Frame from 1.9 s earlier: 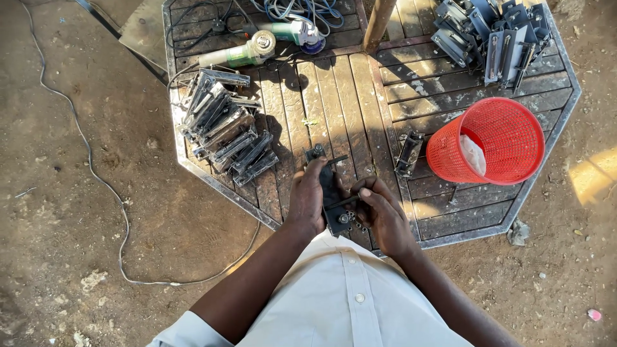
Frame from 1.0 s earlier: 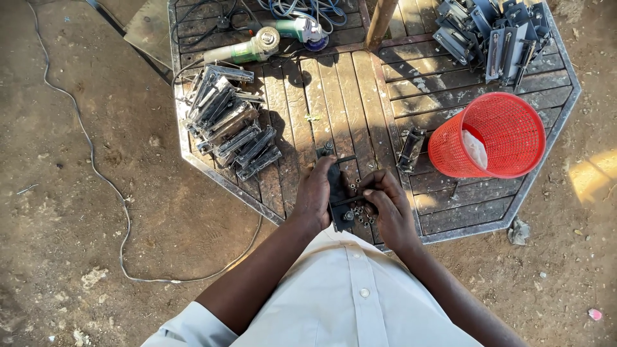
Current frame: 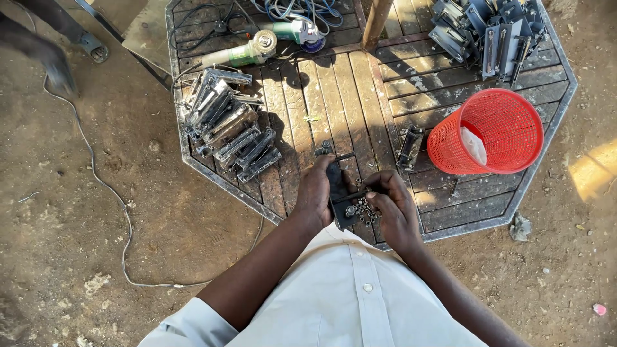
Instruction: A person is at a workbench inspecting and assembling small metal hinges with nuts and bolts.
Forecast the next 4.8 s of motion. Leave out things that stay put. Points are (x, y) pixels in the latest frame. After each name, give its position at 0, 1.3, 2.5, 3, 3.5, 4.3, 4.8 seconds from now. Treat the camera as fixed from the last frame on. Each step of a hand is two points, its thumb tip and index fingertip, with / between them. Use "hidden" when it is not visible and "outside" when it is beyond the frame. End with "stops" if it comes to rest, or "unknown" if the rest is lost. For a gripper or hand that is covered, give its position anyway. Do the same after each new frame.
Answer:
dark metal hinge with bolts: (340, 192) (327, 198) (346, 180) (347, 183) (348, 182) (342, 186) (340, 186)
left hand: (333, 156)/(344, 167) (321, 165)/(324, 171) (336, 137)/(341, 150) (334, 137)/(342, 150) (338, 144)/(341, 157) (332, 149)/(335, 162) (326, 150)/(331, 160)
right hand: (369, 190)/(366, 183) (342, 133)/(338, 121) (360, 141)/(350, 148) (374, 156)/(365, 150) (369, 154)/(359, 156) (366, 162)/(361, 162) (372, 159)/(366, 157)

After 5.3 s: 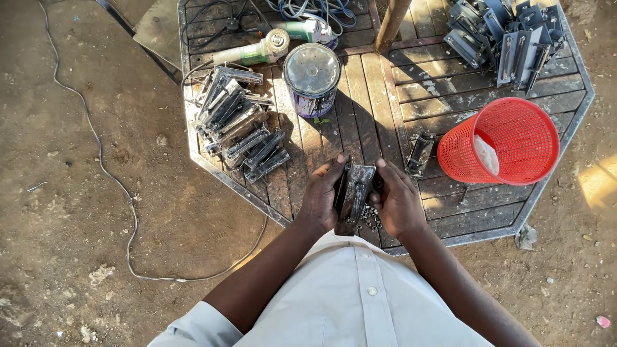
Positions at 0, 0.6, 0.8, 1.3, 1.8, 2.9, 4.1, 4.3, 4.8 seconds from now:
dark metal hinge with bolts: (354, 196) (357, 199) (357, 201) (356, 200) (354, 201) (345, 173) stops
left hand: (347, 156)/(353, 164) (353, 154)/(357, 167) (351, 160)/(353, 174) (353, 157)/(354, 173) (346, 157)/(352, 166) (326, 143)/(336, 155) (333, 149)/(339, 157) (335, 142)/(342, 147) (334, 138)/(332, 147)
right hand: (380, 168)/(374, 166) (390, 168)/(381, 169) (382, 176)/(384, 164) (392, 166)/(376, 165) (387, 166)/(387, 169) (381, 181)/(362, 173) (372, 188)/(363, 180) (366, 191)/(360, 195) (378, 182)/(363, 179)

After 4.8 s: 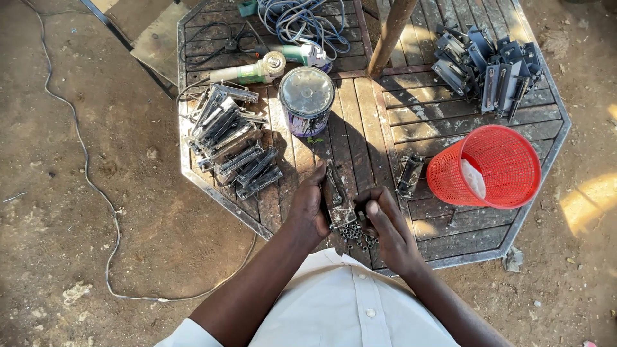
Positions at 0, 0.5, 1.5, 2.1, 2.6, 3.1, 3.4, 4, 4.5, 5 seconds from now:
dark metal hinge with bolts: (337, 197) (339, 196) (339, 186) (340, 193) (346, 201) (339, 213) (347, 225) (353, 229) (330, 230) (268, 162)
left hand: (330, 161)/(327, 169) (332, 159)/(329, 165) (326, 149)/(323, 154) (334, 155)/(319, 165) (330, 167)/(319, 175) (336, 174)/(330, 187) (348, 191)/(348, 196) (355, 203)/(356, 205) (331, 204)/(335, 204) (286, 170)/(274, 162)
right hand: (372, 206)/(357, 203) (364, 216)/(358, 215) (373, 207)/(365, 207) (372, 215)/(367, 210) (372, 214)/(367, 217) (384, 224)/(378, 212) (381, 228)/(378, 220) (357, 227)/(364, 209) (351, 232)/(365, 211) (352, 230)/(371, 211)

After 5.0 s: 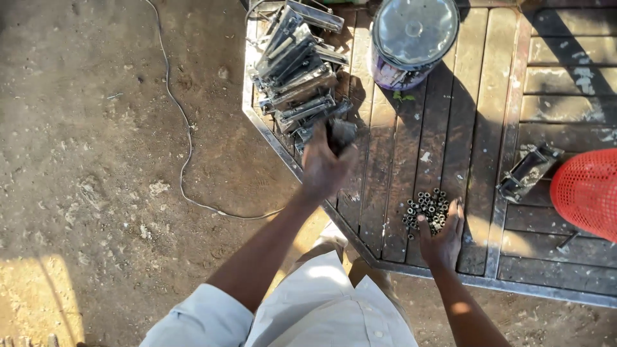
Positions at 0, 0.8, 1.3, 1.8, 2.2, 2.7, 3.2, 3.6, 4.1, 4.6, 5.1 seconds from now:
dark metal hinge with bolts: (337, 133) (297, 70) (295, 66) hidden hidden hidden hidden hidden hidden hidden hidden
dark metal hinge with bolts: (528, 173) (528, 173) (481, 163) (396, 207) (396, 229) (406, 232) (417, 239) (417, 240) (423, 234) (421, 233) (420, 238)
left hand: (358, 148)/(345, 133) (346, 94)/(333, 63) (383, 209)/(377, 189) (420, 181)/(397, 168) (448, 209)/(425, 181) (458, 212)/(412, 181) (481, 227)/(451, 214) (484, 225)/(452, 213) (501, 226)/(430, 187) (504, 229)/(426, 187) (503, 235)/(429, 190)
right hand: (420, 222)/(452, 206) (492, 184)/(543, 183) (477, 169)/(479, 165) (407, 219)/(402, 205) (460, 214)/(446, 219) (454, 235)/(463, 222) (469, 228)/(470, 218) (464, 233)/(479, 215) (462, 230)/(474, 213) (488, 221)/(475, 217) (480, 228)/(480, 212)

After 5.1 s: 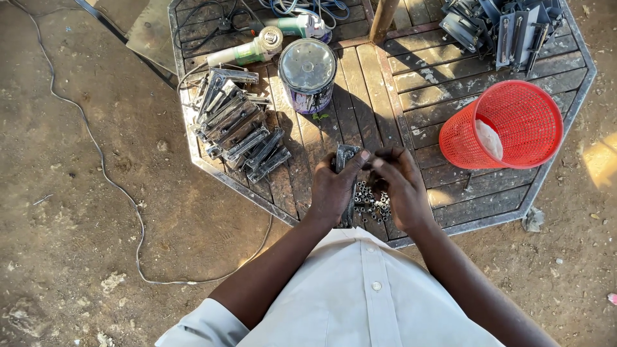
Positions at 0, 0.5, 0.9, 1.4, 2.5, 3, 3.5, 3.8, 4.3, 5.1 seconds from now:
dark metal hinge with bolts: (348, 186) (347, 187) (347, 187) (346, 184) (338, 176) (336, 177) (327, 176) (330, 175) (311, 167) (262, 186)
left hand: (378, 148)/(343, 154) (377, 147)/(342, 153) (375, 146)/(339, 154) (370, 147)/(332, 157) (337, 129)/(315, 158) (337, 133)/(314, 162) (329, 129)/(305, 157) (332, 130)/(306, 154) (312, 121)/(294, 147) (248, 142)/(247, 168)
right hand: (377, 162)/(376, 155) (375, 167)/(377, 161) (377, 168)/(379, 158) (384, 159)/(381, 157) (365, 173)/(356, 164) (367, 172)/(356, 164) (361, 177)/(355, 185) (359, 183)/(359, 174) (375, 169)/(368, 172) (337, 192)/(338, 194)

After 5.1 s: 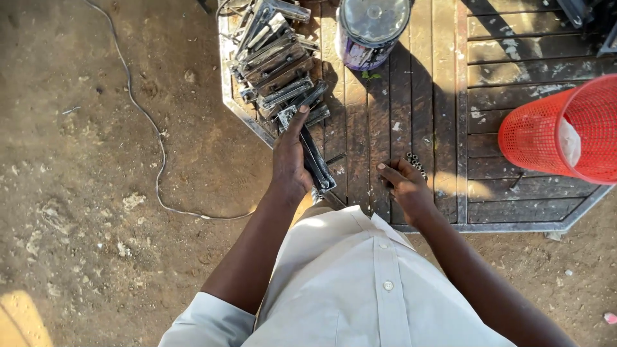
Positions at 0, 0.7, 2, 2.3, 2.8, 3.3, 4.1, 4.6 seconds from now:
dark metal hinge with bolts: (308, 150) (323, 237) (272, 199) (272, 185) (278, 192) (281, 207) (287, 253) (307, 256)
small metal nut: hidden hidden hidden hidden hidden (295, 156) (333, 124) (339, 144)
left hand: (308, 99)/(292, 125) (313, 199)/(317, 201) (266, 188)/(271, 189) (261, 177)/(271, 177) (269, 185)/(277, 187) (270, 196)/(278, 197) (271, 234)/(275, 231) (295, 230)/(298, 249)
right hand: (381, 169)/(381, 170) (356, 205)/(357, 210) (305, 159)/(311, 156) (314, 151)/(317, 149) (312, 161)/(314, 163) (295, 159)/(296, 156) (330, 127)/(333, 123) (337, 148)/(340, 145)

